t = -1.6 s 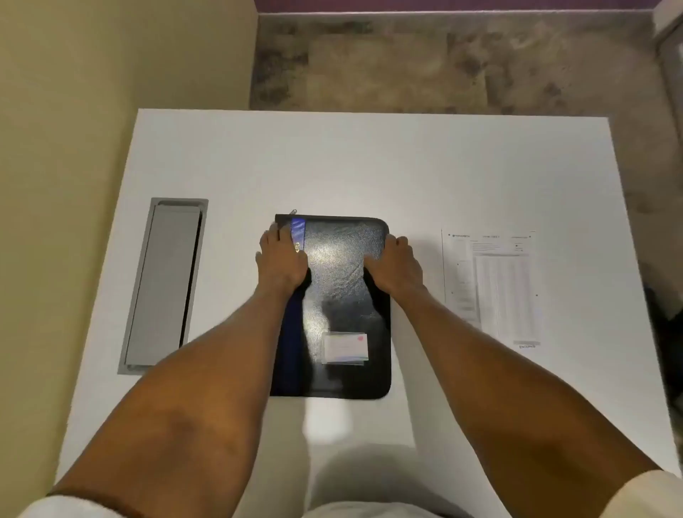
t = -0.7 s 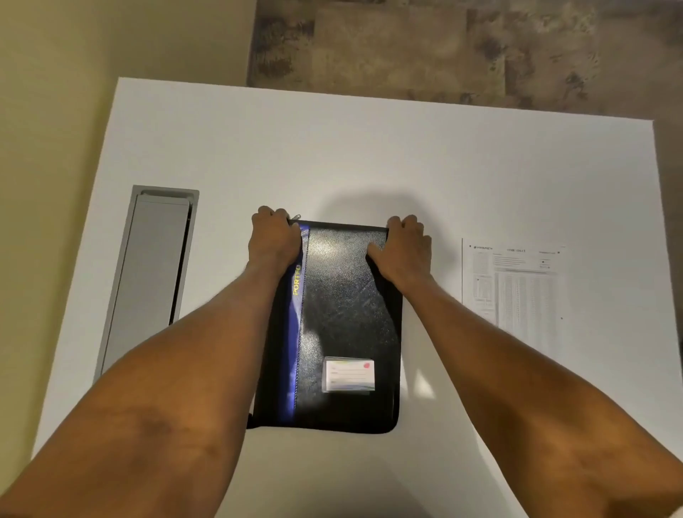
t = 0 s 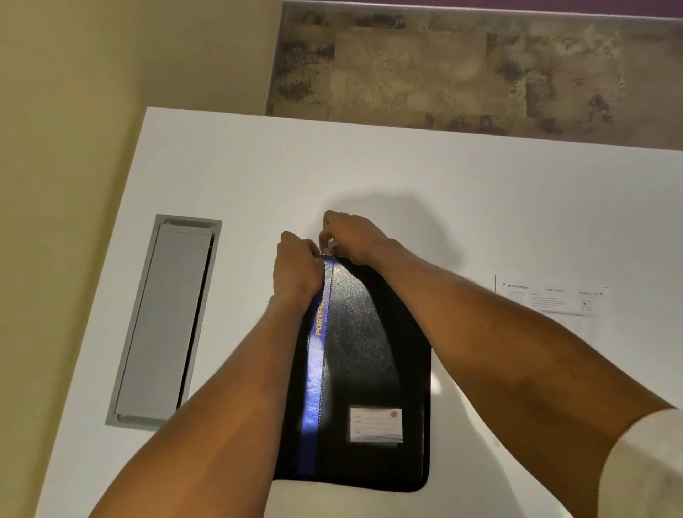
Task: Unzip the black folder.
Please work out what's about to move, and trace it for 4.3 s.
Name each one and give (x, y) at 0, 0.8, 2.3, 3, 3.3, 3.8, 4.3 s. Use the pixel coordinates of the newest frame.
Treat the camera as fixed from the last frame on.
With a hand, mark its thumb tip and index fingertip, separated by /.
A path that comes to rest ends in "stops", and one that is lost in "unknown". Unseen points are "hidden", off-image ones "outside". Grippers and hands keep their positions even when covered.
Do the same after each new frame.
black zippered portfolio folder: (357, 372) (362, 373) (361, 376) (361, 375) (361, 374) (364, 382) (362, 385)
left hand: (313, 257)/(307, 249) (318, 257)/(315, 260) (441, 298)/(433, 273) (444, 299)/(433, 274) (441, 299)/(432, 277) (438, 375)/(444, 327) (373, 508)/(399, 435)
right hand: (334, 251)/(331, 250) (348, 253)/(349, 257) (447, 303)/(447, 310) (441, 393)/(441, 388) (443, 436)/(439, 436) (432, 476)/(435, 479) (440, 481)/(438, 487)

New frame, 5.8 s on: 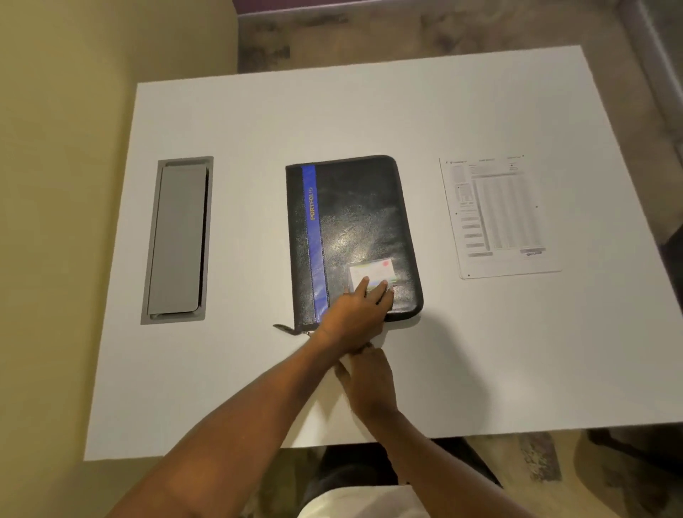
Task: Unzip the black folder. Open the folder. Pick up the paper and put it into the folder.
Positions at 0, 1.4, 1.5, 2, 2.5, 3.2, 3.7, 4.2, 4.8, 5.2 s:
black zippered portfolio folder: (351, 240) (292, 249) (291, 249) (289, 253) (288, 254) stops
printed white paper sheets: (497, 215) (497, 215) (497, 215) (497, 215) (497, 215) (497, 215) (493, 213) (491, 216) (500, 212) (517, 202)
left hand: (376, 315)/(384, 288) (202, 334)/(212, 345) (205, 335)/(210, 346) (213, 333)/(212, 346) (245, 305)/(236, 305) (459, 217)/(435, 204) (481, 225)/(454, 209) (474, 206)/(452, 219) (472, 209)/(466, 207) (476, 202)/(473, 196)
right hand: (334, 361)/(343, 356) (386, 326)/(384, 294) (384, 326)/(384, 293) (390, 323)/(385, 293) (427, 283)/(421, 254) (523, 210)/(535, 191) (535, 215)/(549, 201) (532, 219)/(550, 202) (546, 206)/(557, 196) (565, 181)/(546, 177)

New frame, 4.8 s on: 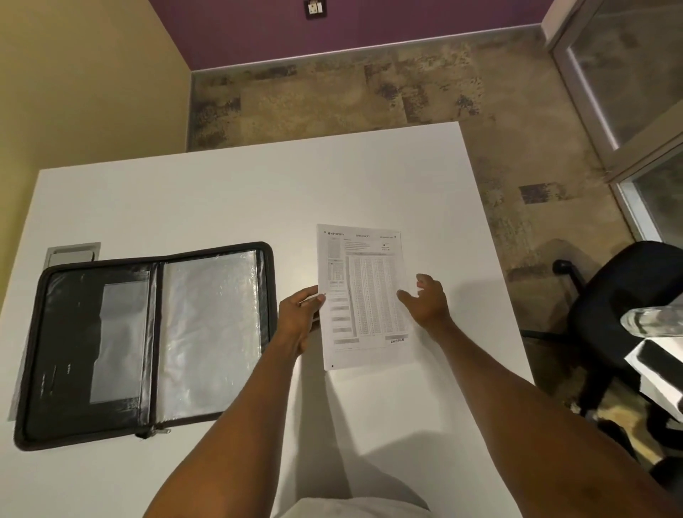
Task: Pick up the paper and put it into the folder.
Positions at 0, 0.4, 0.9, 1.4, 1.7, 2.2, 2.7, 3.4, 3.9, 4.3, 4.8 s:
black zippered portfolio folder: (153, 342) (153, 342) (153, 342) (153, 342) (153, 342) (153, 342) (153, 342) (153, 342) (168, 343) stops
printed white paper sheets: (365, 295) (363, 295) (360, 291) (369, 312) (366, 308) (359, 304) (276, 324) (218, 302) (241, 271) (245, 272) (245, 249)
left hand: (325, 300)/(325, 294) (312, 301)/(318, 290) (337, 290)/(332, 276) (345, 319)/(340, 302) (343, 314)/(338, 297) (339, 311)/(335, 297) (249, 328)/(255, 306) (172, 306)/(174, 304) (172, 266)/(179, 265) (172, 266)/(176, 267) (174, 262)/(185, 265)
right hand: (399, 294)/(418, 278) (388, 284)/(382, 273) (390, 286)/(391, 276) (387, 317)/(393, 303) (385, 314)/(392, 302) (382, 309)/(386, 292) (304, 317)/(300, 306) (235, 294)/(229, 285) (258, 264)/(260, 261) (264, 267)/(268, 259) (260, 246)/(266, 239)

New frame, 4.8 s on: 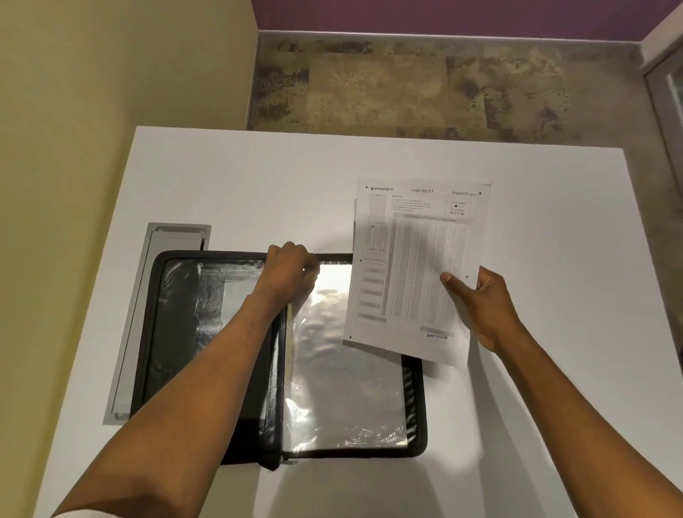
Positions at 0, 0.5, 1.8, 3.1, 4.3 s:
printed white paper sheets: (416, 270) (374, 177) (328, 203) (339, 235) (337, 294)
left hand: (310, 267)/(318, 271) (313, 274)/(316, 277) (386, 272)/(386, 273) (386, 262)/(391, 270) (388, 261)/(392, 265)
right hand: (445, 274)/(445, 263) (408, 184)/(409, 170) (352, 202)/(351, 196) (359, 231)/(363, 231) (386, 253)/(391, 250)

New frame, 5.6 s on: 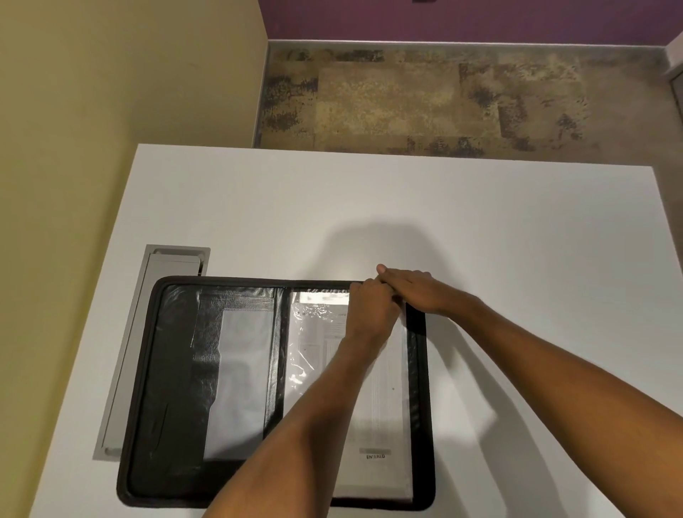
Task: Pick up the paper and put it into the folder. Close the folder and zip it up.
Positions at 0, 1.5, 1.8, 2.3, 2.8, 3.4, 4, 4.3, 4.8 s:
black zippered portfolio folder: (280, 389) (280, 391) (281, 391) (283, 388) (283, 391) (285, 398) (351, 442) (377, 474) outside
printed white paper sheets: (348, 379) (350, 399) stops
left hand: (389, 295)/(398, 301) (314, 292)/(316, 300) (317, 293)/(315, 302) (327, 316)/(334, 304) (205, 309)/(179, 288) (159, 358)/(152, 351) (215, 402)/(205, 396) (232, 426)/(220, 430) (402, 462)/(404, 475)
right hand: (380, 264)/(377, 296) (394, 298)/(398, 304) (395, 297)/(405, 302) (419, 302)/(423, 303) (387, 378)/(410, 338) (413, 461)/(432, 417) (490, 509)/(506, 462) (514, 512)/(530, 465) outside

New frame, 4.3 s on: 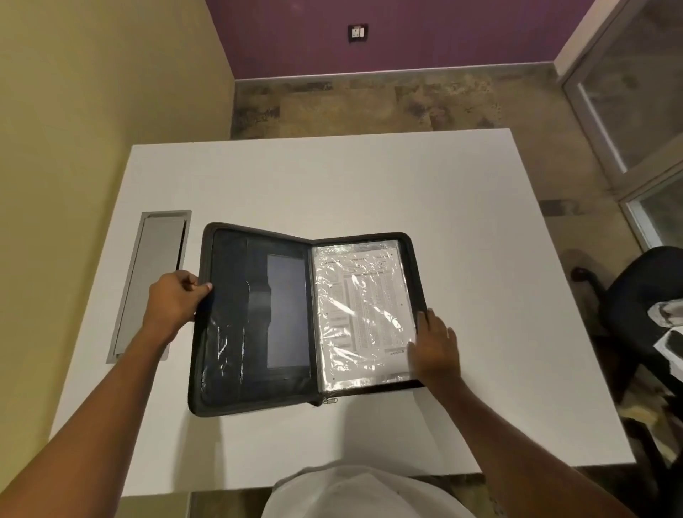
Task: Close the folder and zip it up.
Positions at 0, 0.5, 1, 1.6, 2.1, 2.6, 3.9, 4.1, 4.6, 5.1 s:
black zippered portfolio folder: (314, 318) (356, 322) (377, 308) (376, 311) (376, 314) (373, 315) (373, 316) (374, 316) (376, 316) (382, 318)
left hand: (210, 287)/(202, 292) (301, 246)/(306, 259) (382, 323)/(380, 283) (395, 336)/(389, 301) (368, 353)/(360, 317) (332, 405)/(317, 367) (317, 400)/(318, 410) (315, 399)/(316, 406) (321, 403)/(322, 394) (440, 393)/(453, 344)
right hand: (414, 342)/(424, 311) (308, 310)/(319, 279) (413, 311)/(420, 275) (417, 339)/(427, 303) (405, 360)/(411, 318) (356, 401)/(363, 363) (371, 415)/(370, 421) (403, 413)/(403, 419) (451, 413)/(449, 411) (452, 387)/(451, 391)

